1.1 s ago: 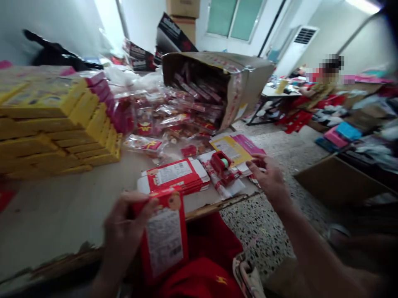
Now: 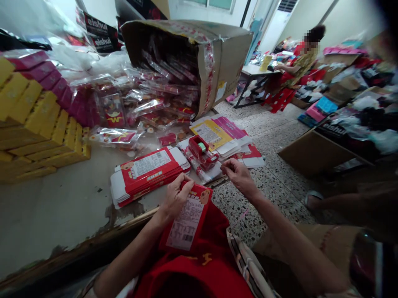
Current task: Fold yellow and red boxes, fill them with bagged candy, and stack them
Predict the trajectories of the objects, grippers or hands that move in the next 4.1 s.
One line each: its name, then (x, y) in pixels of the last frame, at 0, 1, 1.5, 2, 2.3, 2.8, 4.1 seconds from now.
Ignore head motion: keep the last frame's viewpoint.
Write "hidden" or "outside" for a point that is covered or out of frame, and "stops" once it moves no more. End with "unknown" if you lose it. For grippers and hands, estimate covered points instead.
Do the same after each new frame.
red candy box with white flaps: (148, 167) (148, 167) (148, 167) (150, 163) (148, 161) (158, 170) (140, 193)

